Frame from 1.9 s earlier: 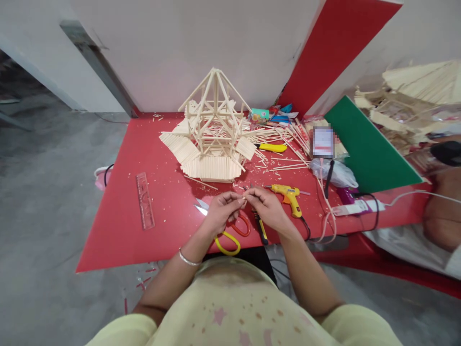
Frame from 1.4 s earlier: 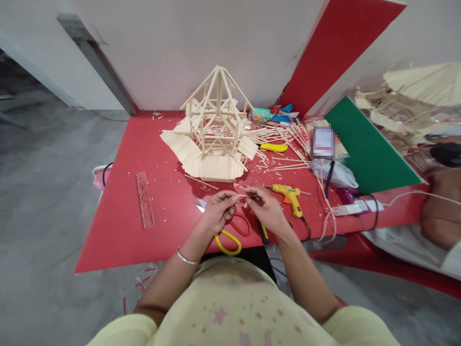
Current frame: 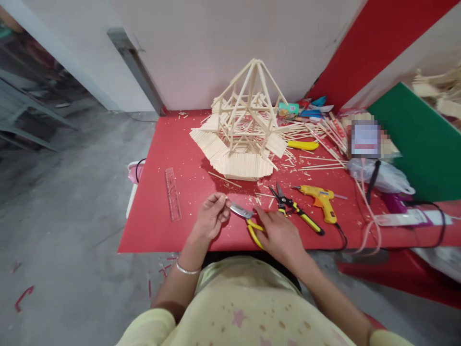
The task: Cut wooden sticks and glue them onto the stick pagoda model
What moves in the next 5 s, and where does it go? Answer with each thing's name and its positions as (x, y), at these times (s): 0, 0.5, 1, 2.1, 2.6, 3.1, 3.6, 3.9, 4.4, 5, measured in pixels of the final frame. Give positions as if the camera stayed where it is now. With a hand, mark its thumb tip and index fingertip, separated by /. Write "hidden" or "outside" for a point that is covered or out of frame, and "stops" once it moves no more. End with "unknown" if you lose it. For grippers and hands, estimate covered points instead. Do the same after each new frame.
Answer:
left hand: (225, 198)/(225, 200) (230, 201)/(227, 204) (233, 202)/(229, 203) (235, 203)/(232, 203) (235, 203)/(231, 204) (235, 203)/(230, 204) (234, 204)/(230, 206) (234, 203)/(230, 208) (232, 203)/(228, 207) (235, 204)/(232, 210)
right hand: (260, 229)/(258, 208) (248, 225)/(249, 205) (248, 226)/(250, 207) (249, 224)/(252, 208) stops

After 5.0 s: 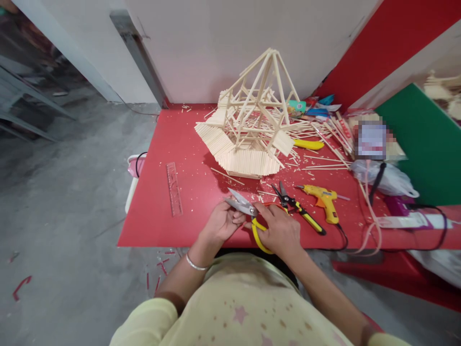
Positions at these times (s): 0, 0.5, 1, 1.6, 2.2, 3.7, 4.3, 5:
scissors with red and yellow handles: (254, 214) (256, 214) (279, 213) (344, 184) (351, 205) (266, 225) (250, 221) (253, 222)
short wooden stick piece: (231, 202) hidden hidden hidden (331, 195) (243, 205) (228, 205) (232, 206)
left hand: (238, 202)/(235, 208) (242, 199)/(237, 206) (280, 206)/(271, 209) (336, 181)/(325, 186) (336, 193)/(321, 191) (255, 210)/(247, 209) (235, 208)/(232, 209) (236, 208)/(233, 211)
right hand: (253, 220)/(256, 204) (252, 221)/(254, 208) (282, 219)/(280, 201) (344, 187)/(343, 175) (340, 205)/(344, 191) (262, 234)/(264, 219) (245, 232)/(247, 219) (246, 230)/(250, 218)

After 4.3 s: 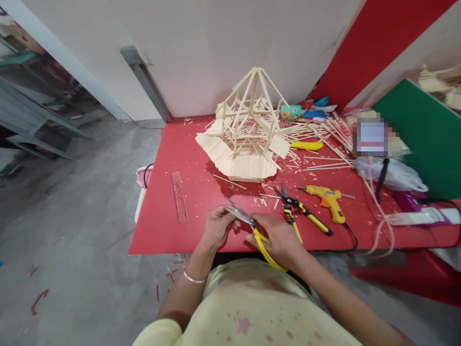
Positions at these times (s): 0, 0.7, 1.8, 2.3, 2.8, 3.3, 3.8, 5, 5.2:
scissors with red and yellow handles: (254, 224) (256, 225) (257, 226) (257, 226) (257, 226) (257, 226) (252, 217) (241, 212) (247, 210)
short wooden stick piece: (230, 209) (235, 209) (276, 199) (281, 197) (283, 197) (267, 202) (232, 201) (239, 217) (238, 211)
left hand: (237, 211)/(235, 213) (239, 211)/(236, 214) (275, 202)/(271, 196) (279, 199)/(278, 195) (284, 199)/(283, 200) (267, 204)/(265, 206) (234, 203)/(235, 208) (241, 218)/(244, 218) (237, 212)/(238, 215)
right hand: (249, 234)/(251, 222) (250, 233)/(254, 220) (287, 209)/(280, 197) (286, 207)/(282, 193) (292, 205)/(282, 196) (275, 216)/(269, 202) (265, 230)/(259, 210) (247, 220)/(242, 202) (251, 223)/(250, 202)

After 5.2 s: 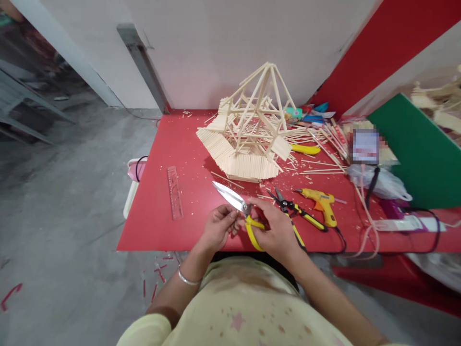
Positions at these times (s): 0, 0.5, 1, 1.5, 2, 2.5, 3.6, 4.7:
scissors with red and yellow handles: (246, 210) (250, 221) (250, 221) (247, 223) (245, 221) (245, 221) (254, 216) (254, 221)
short wooden stick piece: (236, 211) (228, 208) (231, 208) (226, 211) (225, 207) (225, 207) (232, 207) (283, 199)
left hand: (236, 213)/(236, 215) (233, 208)/(232, 208) (238, 212)/(236, 211) (234, 212)/(233, 213) (229, 209)/(228, 209) (231, 209)/(231, 210) (234, 208)/(235, 211) (285, 200)/(281, 204)
right hand: (249, 224)/(249, 203) (247, 231)/(249, 212) (246, 232)/(249, 213) (244, 232)/(247, 214) (242, 229)/(245, 214) (241, 228)/(245, 214) (257, 225)/(257, 208) (316, 206)/(316, 194)

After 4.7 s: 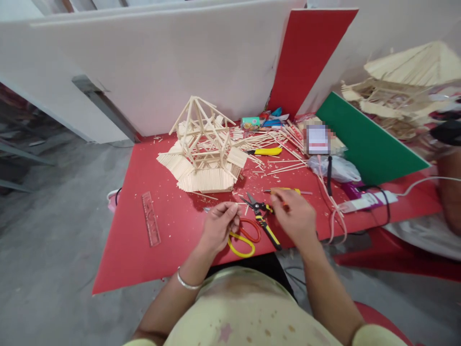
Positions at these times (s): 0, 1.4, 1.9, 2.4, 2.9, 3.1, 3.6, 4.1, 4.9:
yellow hot glue gun: (287, 193) (269, 165) stops
short wooden stick piece: (238, 205) (234, 186) (234, 187) (235, 187) (235, 186) stops
left hand: (238, 206)/(239, 210) (236, 190)/(237, 195) (236, 191)/(238, 196) (236, 190)/(238, 196) (236, 190)/(237, 195) (236, 188)/(237, 194) (234, 184)/(234, 188) stops
right hand: (277, 204)/(276, 193) (270, 178)/(281, 171) (269, 179)/(280, 177) (271, 177)/(281, 177) (271, 177)/(282, 175) stops

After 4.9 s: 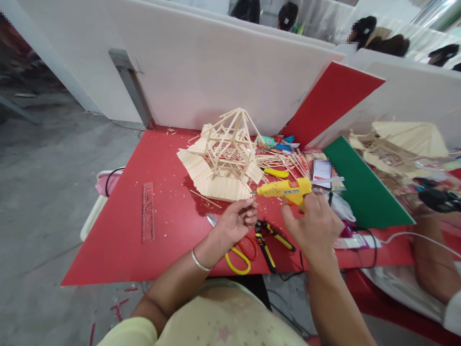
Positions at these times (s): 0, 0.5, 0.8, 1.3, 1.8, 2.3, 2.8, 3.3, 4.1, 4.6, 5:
right hand: (289, 204)/(300, 200) (291, 204)/(301, 202) (290, 205)/(301, 201) (291, 205)/(303, 204) (290, 205)/(302, 202) (291, 205)/(303, 205) (291, 204)/(302, 205) (290, 205)/(301, 204) (290, 204)/(301, 201) (291, 204)/(302, 205) (290, 206)/(302, 210)

